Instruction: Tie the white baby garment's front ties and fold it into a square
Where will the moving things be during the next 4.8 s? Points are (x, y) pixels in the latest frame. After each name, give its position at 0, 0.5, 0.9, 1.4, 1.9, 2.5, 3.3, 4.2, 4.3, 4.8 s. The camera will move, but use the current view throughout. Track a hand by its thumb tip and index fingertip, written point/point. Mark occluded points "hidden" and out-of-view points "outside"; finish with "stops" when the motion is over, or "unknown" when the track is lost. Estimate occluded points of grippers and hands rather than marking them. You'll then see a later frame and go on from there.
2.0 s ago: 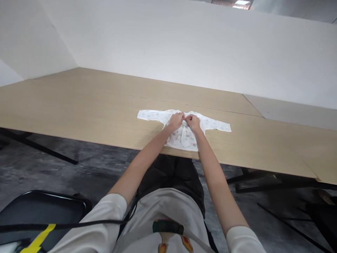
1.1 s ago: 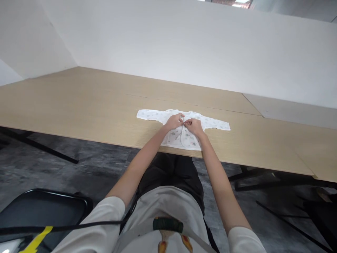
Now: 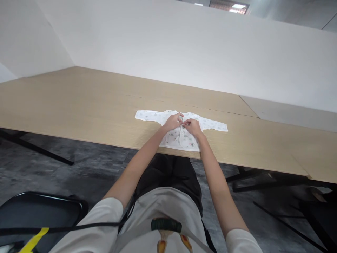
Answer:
left hand: (181, 123)/(184, 118) (181, 123)/(184, 121) (184, 122)/(185, 119) (182, 132)/(178, 132) (180, 133)/(179, 133) (181, 123)/(181, 124) (182, 119)/(183, 118) (183, 117)/(183, 117) (183, 117)/(183, 117) (180, 117)/(182, 115)
right hand: (183, 126)/(183, 125) (184, 124)/(184, 125) (184, 125)/(185, 127) (183, 135)/(183, 134) (181, 134)/(182, 133) (186, 126)/(187, 125) (187, 118)/(185, 120) (184, 120)/(183, 119) stops

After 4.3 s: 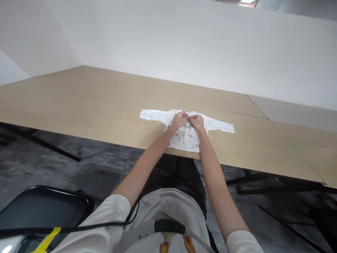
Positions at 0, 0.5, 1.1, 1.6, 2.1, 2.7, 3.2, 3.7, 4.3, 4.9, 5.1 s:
left hand: (188, 117)/(188, 116) (185, 116)/(187, 115) (181, 122)/(185, 124) (182, 123)/(188, 125) (183, 123)/(189, 122) (186, 126)/(188, 125) (187, 122)/(188, 121) (186, 123)/(189, 120) (185, 129)/(189, 130) (185, 134)/(188, 133) (186, 133)/(188, 132)
right hand: (189, 120)/(188, 119) (189, 120)/(188, 120) (190, 120)/(187, 122) (188, 123)/(189, 125) (187, 124)/(188, 126) (191, 125)/(190, 122) (190, 125)/(188, 121) (190, 125)/(189, 120) (185, 133)/(192, 135) (189, 134)/(194, 136) (189, 133)/(194, 135)

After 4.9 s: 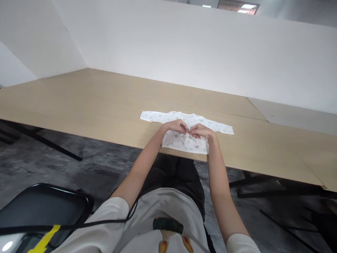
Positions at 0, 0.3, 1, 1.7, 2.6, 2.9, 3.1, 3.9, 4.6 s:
white patterned baby shirt: (186, 133) (186, 133) (186, 133) (186, 132) (185, 132) (189, 100) (193, 93) (187, 129) (187, 128)
left hand: (185, 134)/(188, 133) (185, 134)/(188, 132) (187, 133)/(190, 127) (186, 135)/(188, 131) (158, 116)/(157, 115) (156, 79)/(153, 77) (150, 84)/(148, 82) (141, 119)/(141, 116) (142, 123)/(145, 119)
right hand: (189, 134)/(194, 137) (188, 134)/(194, 136) (186, 135)/(187, 136) (186, 135)/(190, 135) (221, 127)/(222, 125) (243, 98)/(244, 101) (249, 101)/(250, 104) (235, 132)/(237, 130) (180, 130)/(176, 129)

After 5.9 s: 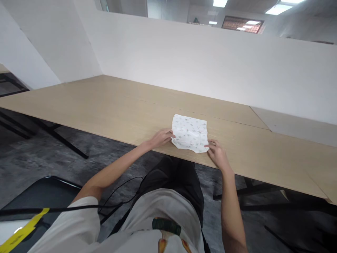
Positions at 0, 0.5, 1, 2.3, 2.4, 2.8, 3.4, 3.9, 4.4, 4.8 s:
white patterned baby shirt: (190, 134) (188, 127) (186, 132) (186, 132) (186, 132) (186, 133) (187, 130) (200, 115) (189, 144) (188, 136)
left hand: (171, 138)/(175, 138) (172, 115)/(174, 112) (171, 122)/(173, 120) (170, 121)/(172, 122) (170, 121)/(172, 122) (171, 121)/(172, 122) (173, 116)/(173, 118) (180, 84)/(177, 83) (162, 125)/(160, 125) (157, 113)/(157, 113)
right hand: (209, 149)/(204, 148) (211, 126)/(208, 126) (205, 128)/(203, 128) (204, 128)/(204, 128) (204, 128)/(204, 128) (204, 128)/(204, 128) (206, 122)/(207, 125) (236, 101)/(238, 104) (218, 138)/(225, 140) (224, 129)/(224, 127)

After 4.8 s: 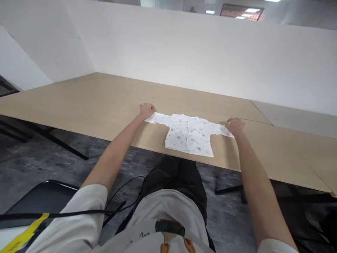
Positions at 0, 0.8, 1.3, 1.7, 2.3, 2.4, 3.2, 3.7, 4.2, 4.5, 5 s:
left hand: (156, 111)/(156, 111) (189, 122)/(190, 122) (187, 121)/(189, 121) (188, 121)/(190, 123) (189, 123)/(190, 120) (188, 127)/(190, 123) (191, 126)/(192, 122) (191, 133)/(192, 126) (189, 136)/(191, 128) (189, 135)/(192, 126) (185, 119)/(185, 116)
right hand: (226, 125)/(226, 123) (191, 123)/(191, 122) (191, 123)/(191, 124) (192, 122)/(191, 124) (193, 124)/(192, 126) (192, 128)/(190, 129) (194, 128)/(192, 127) (191, 136)/(190, 136) (189, 138)/(190, 137) (189, 136)/(191, 135) (193, 123)/(193, 124)

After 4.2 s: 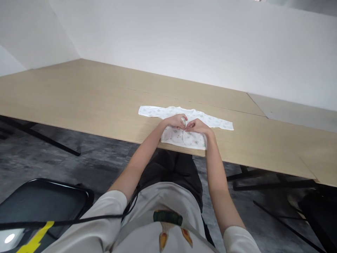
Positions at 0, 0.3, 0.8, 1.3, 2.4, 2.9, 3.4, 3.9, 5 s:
left hand: (185, 130)/(187, 121) (185, 128)/(188, 120) (181, 112)/(182, 109) (185, 113)/(186, 114) (187, 113)/(188, 113) (185, 112)/(187, 113) (183, 113)/(186, 113) (181, 121)/(187, 122) (184, 119)/(186, 117)
right hand: (186, 132)/(186, 131) (186, 130)/(187, 129) (190, 116)/(190, 118) (189, 116)/(188, 116) (187, 115)/(188, 115) (188, 116)/(188, 115) (190, 115)/(188, 116) (185, 120)/(188, 123) (187, 122)/(188, 122)

